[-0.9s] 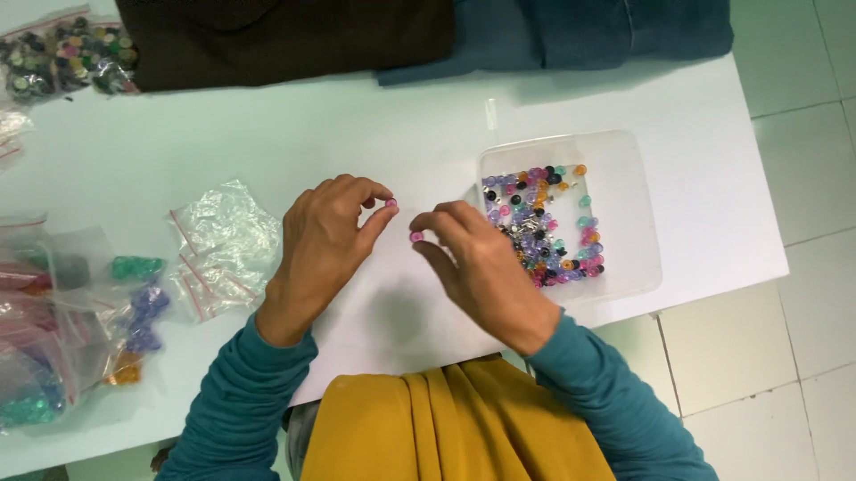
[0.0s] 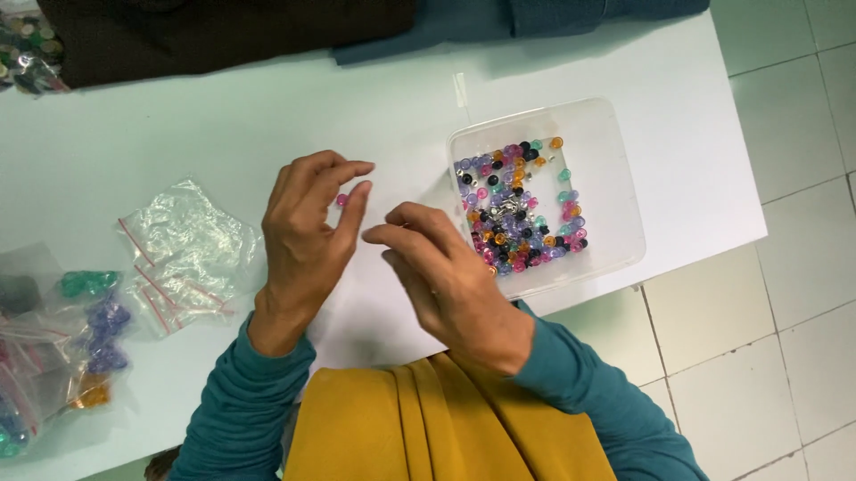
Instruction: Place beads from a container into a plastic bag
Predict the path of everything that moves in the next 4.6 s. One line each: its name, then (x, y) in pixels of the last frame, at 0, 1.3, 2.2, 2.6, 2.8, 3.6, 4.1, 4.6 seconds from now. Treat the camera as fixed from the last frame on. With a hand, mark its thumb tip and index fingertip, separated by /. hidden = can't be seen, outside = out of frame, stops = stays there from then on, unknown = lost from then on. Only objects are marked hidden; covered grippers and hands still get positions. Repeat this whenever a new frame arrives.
pink bead: hidden (388, 218) (363, 227) (352, 230) stops
pink bead: hidden hidden hidden hidden hidden hidden (391, 253) (368, 256)
left hand: (364, 183)/(368, 168) (390, 231)/(384, 215) (366, 226)/(359, 209) (490, 188)/(494, 186) (495, 178)/(500, 182) (502, 184)/(504, 187) (349, 253)/(348, 248) (350, 262)/(343, 251)
right hand: (384, 253)/(363, 233) (482, 223)/(474, 217) (391, 251)/(377, 235) (522, 176)/(516, 163) (524, 175)/(515, 152) (530, 151)/(529, 145) (394, 263)/(388, 248) (378, 260)/(373, 247)

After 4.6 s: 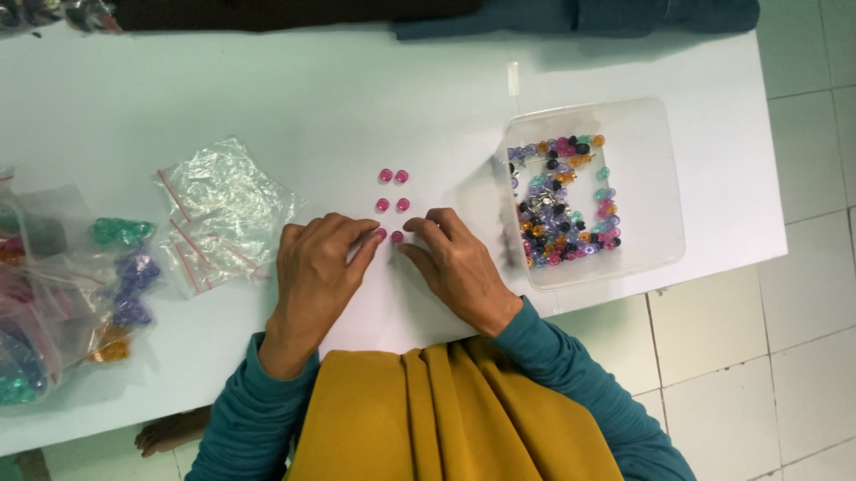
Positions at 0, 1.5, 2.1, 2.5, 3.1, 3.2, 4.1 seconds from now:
pink bead: hidden (504, 220) (378, 272) (374, 271) (374, 271) (374, 271) hidden
pink bead: hidden (556, 226) (399, 274) hidden hidden hidden hidden
left hand: (381, 239)/(375, 228) (515, 226)/(496, 215) (385, 279)/(374, 263) (405, 271)/(406, 252) (516, 249)/(519, 254) (516, 245)/(516, 252) (464, 256)/(454, 254)
right hand: (408, 240)/(405, 227) (562, 236)/(567, 223) (403, 274)/(403, 268) (447, 318)/(441, 305) (562, 269)/(558, 266) (556, 267)/(550, 261) (553, 270)/(550, 246)

